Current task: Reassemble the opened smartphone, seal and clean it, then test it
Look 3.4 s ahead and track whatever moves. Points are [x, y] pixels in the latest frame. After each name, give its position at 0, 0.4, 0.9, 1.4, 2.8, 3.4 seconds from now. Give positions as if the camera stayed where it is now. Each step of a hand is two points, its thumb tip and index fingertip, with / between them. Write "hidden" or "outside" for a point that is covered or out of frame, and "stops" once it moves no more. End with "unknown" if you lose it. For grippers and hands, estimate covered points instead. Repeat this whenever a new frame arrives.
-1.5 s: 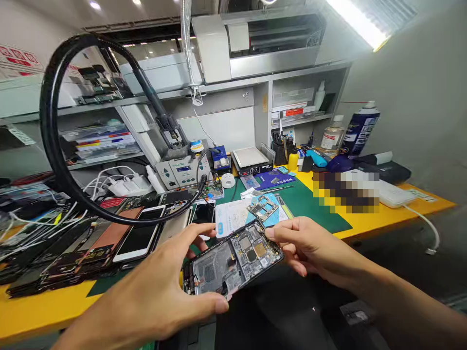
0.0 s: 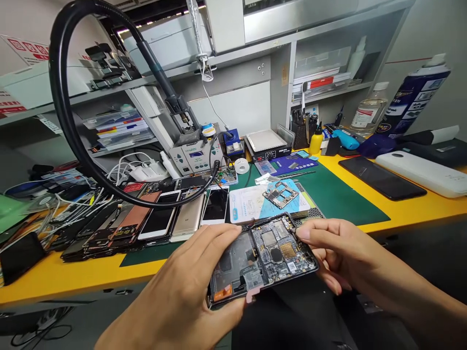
opened smartphone with exposed internals: [261, 261] [263, 267] [265, 273] [257, 275] [251, 274] [257, 272]
left hand: [233, 280]/[244, 231] [235, 291]/[248, 248] [236, 307]/[243, 264] [230, 300]/[238, 269] [227, 301]/[236, 264] [233, 304]/[243, 262]
right hand: [295, 236]/[310, 255] [299, 242]/[315, 260] [302, 252]/[311, 267] [298, 261]/[297, 267] [294, 255]/[285, 265] [299, 254]/[290, 263]

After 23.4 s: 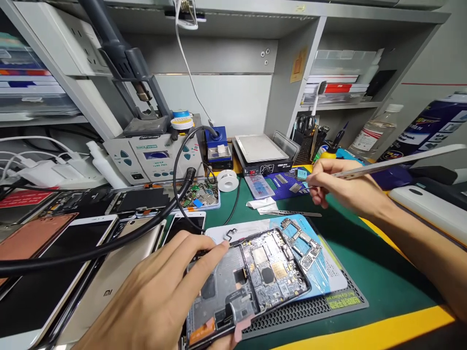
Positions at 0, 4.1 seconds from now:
long metal tweezers: [379, 166] [319, 233]
right hand: [304, 178]/[319, 188] [265, 239]/[278, 254]

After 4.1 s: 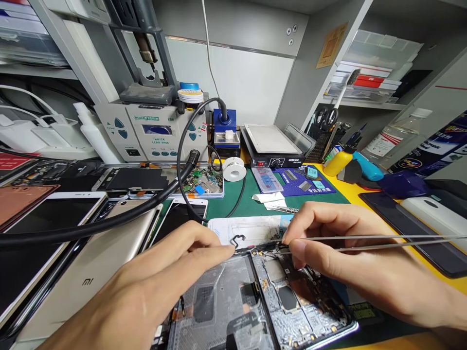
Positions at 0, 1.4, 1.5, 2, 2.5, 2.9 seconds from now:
long metal tweezers: [376, 242] [390, 256] [390, 253] [386, 247] [383, 245] [378, 244]
right hand: [287, 239]/[299, 258] [306, 258]/[308, 260] [302, 254]/[302, 255] [300, 255]/[302, 256] [296, 252]/[297, 257] [293, 245]/[296, 252]

